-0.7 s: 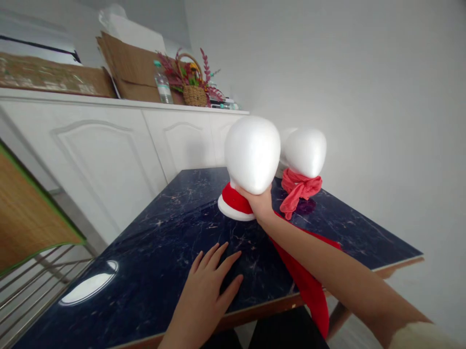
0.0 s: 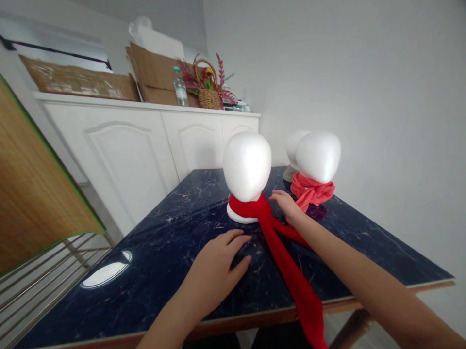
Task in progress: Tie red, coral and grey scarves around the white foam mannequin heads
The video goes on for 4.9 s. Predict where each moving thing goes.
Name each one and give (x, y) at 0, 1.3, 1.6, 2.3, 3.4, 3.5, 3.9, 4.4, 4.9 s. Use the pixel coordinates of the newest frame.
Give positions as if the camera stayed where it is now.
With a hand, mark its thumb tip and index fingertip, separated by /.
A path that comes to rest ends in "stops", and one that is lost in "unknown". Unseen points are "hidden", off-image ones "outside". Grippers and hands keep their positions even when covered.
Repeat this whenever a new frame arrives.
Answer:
red scarf: (264, 213) (266, 207) (265, 207) (264, 213) (254, 221) (255, 219) (239, 222) stops
left hand: (247, 253)/(253, 237) (254, 215)/(257, 204) (256, 215)/(255, 216) (251, 215)/(255, 212) (243, 218)/(247, 217) (243, 217)/(248, 218) (227, 220)/(227, 224) (236, 219)/(237, 221) (232, 220)/(233, 224)
right hand: (268, 195)/(268, 192) (260, 195)/(263, 197) (261, 190)/(264, 194) (273, 208)/(263, 200) (263, 214)/(260, 214) (265, 210)/(263, 210) (276, 201)/(274, 202) (266, 224)/(261, 207) (266, 212)/(265, 211)

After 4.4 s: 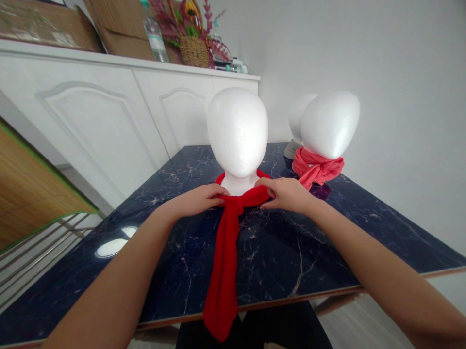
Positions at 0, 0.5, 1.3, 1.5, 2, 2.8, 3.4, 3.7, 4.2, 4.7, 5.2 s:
white foam mannequin head: (237, 137) (237, 137) (237, 137) (237, 137) (237, 137) (237, 137) (237, 137) (237, 137) (237, 137) (244, 137) (181, 86)
red scarf: (233, 207) (231, 204) (224, 200) (225, 200) (227, 197) (227, 202) (228, 199) (229, 200) (237, 200) (262, 231) (277, 193)
left hand: (226, 201)/(228, 204) (222, 203)/(225, 206) (185, 192)/(194, 186) (188, 193)/(195, 189) (172, 191)/(176, 189) (188, 188)/(187, 191) (163, 196)/(173, 190) (155, 193)/(164, 187) (213, 180)/(207, 161) (258, 176)/(225, 157) (211, 142)/(191, 126)
right hand: (262, 207)/(257, 188) (263, 193)/(262, 192) (265, 195)/(265, 188) (262, 198)/(260, 197) (291, 185)/(290, 188) (257, 203)/(256, 200) (287, 193)/(286, 195) (299, 185)/(298, 187) (273, 191)/(273, 187) (289, 242)/(281, 238) (269, 252)/(268, 252)

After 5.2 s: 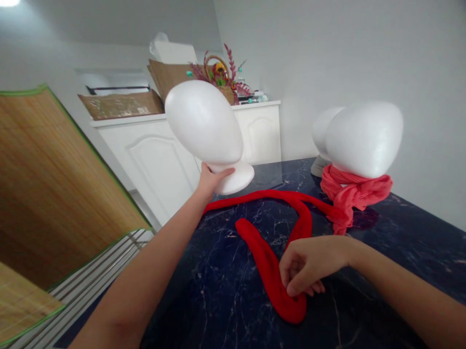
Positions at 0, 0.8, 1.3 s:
white foam mannequin head: (207, 130) (199, 160) (195, 163)
left hand: (233, 170)/(217, 157) (202, 183)/(205, 178) (197, 189)/(198, 185)

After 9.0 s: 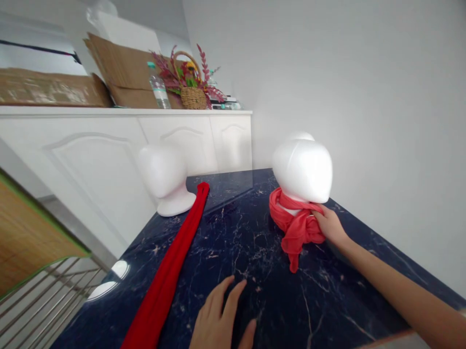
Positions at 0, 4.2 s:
white foam mannequin head: (304, 174) (116, 213)
coral scarf: (299, 223) (221, 233)
right hand: (312, 210)/(305, 206) (259, 234)/(236, 216)

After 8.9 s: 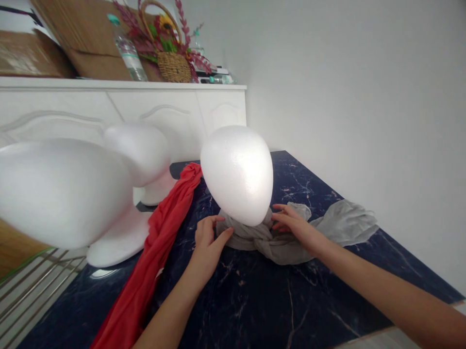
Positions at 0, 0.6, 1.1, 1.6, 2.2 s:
grey scarf: (280, 244) (275, 245) (274, 248) (271, 255) (262, 262)
left hand: (226, 227)/(223, 222) (241, 246)/(245, 244) (233, 256)/(238, 253) (240, 258)/(246, 258) (210, 257)/(218, 254)
right hand: (273, 213)/(267, 210) (264, 220)/(271, 226) (275, 206)/(283, 212) (270, 234)/(252, 232) (285, 213)/(279, 214)

